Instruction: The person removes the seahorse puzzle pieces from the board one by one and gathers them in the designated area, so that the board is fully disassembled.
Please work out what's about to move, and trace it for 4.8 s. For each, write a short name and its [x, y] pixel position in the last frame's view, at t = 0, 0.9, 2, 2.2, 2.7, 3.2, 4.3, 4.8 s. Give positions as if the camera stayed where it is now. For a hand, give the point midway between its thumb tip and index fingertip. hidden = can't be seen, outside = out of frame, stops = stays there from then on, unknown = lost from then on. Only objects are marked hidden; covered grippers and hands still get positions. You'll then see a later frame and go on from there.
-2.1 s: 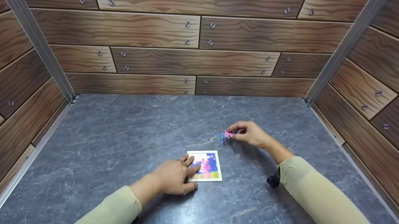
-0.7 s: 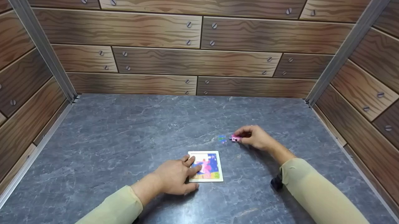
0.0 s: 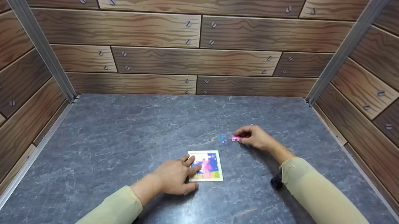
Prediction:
left hand: [206, 176] [207, 176] [206, 176] [206, 176] [207, 176] [207, 176] [214, 177] [214, 177]
right hand: [242, 141] [242, 141] [229, 145] [223, 150] [216, 158] [216, 163] stops

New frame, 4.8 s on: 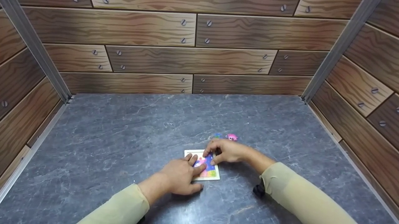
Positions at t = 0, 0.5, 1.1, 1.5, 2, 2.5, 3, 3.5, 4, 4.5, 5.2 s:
blue dotted corner puzzle piece: [210, 156] [210, 156] [210, 156] [210, 156] [210, 156] [209, 156] [209, 156] [209, 154] [209, 155] [210, 155] [214, 149]
right hand: [213, 162] [213, 162] [213, 162] [213, 162] [213, 162] [213, 162] [213, 162] [214, 158] [214, 158] [214, 157] [220, 151]

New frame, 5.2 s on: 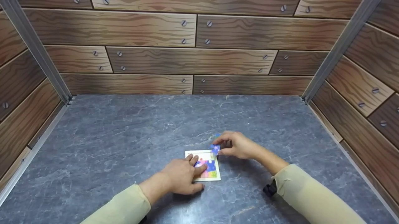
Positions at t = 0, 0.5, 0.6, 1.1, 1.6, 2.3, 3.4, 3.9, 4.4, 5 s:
blue dotted corner puzzle piece: [215, 149] [228, 140] [232, 137] [243, 131] [246, 134] [246, 137] stops
left hand: [212, 176] [212, 176] [212, 176] [212, 176] [212, 175] [212, 176] [212, 176] [212, 176] [212, 176] [207, 169]
right hand: [221, 151] [236, 141] [239, 139] [248, 133] [252, 136] [251, 138] [251, 140] [252, 140] [251, 139] [253, 135]

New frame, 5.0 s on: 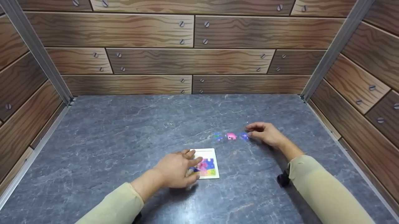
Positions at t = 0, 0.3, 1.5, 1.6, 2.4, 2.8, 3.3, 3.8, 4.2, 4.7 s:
left hand: [206, 167] [201, 176] [199, 181] stops
right hand: [252, 134] [248, 130] [200, 158] [199, 160] [199, 163] stops

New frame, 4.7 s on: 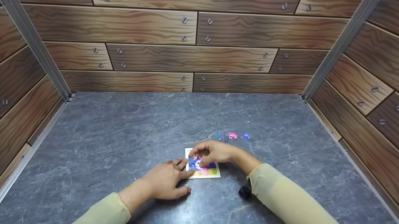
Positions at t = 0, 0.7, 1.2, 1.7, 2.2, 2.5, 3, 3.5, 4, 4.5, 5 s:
blue puzzle piece with white edge: [194, 162] [194, 162] [193, 162] [193, 161] [192, 158] [191, 156] [197, 145] [212, 141] [220, 141] [222, 143] [222, 146]
right hand: [201, 163] [199, 163] [199, 164] [199, 162] [199, 159] [200, 157] [205, 147] [220, 144] [227, 145] [230, 147] [229, 149]

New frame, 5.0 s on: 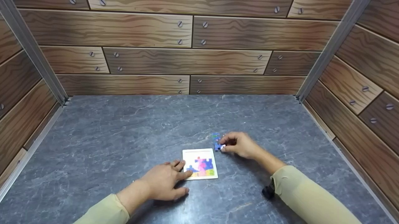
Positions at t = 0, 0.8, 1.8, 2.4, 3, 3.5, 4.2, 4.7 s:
right hand: [226, 150] [225, 151] [226, 151] [226, 149] [212, 155] [205, 161] stops

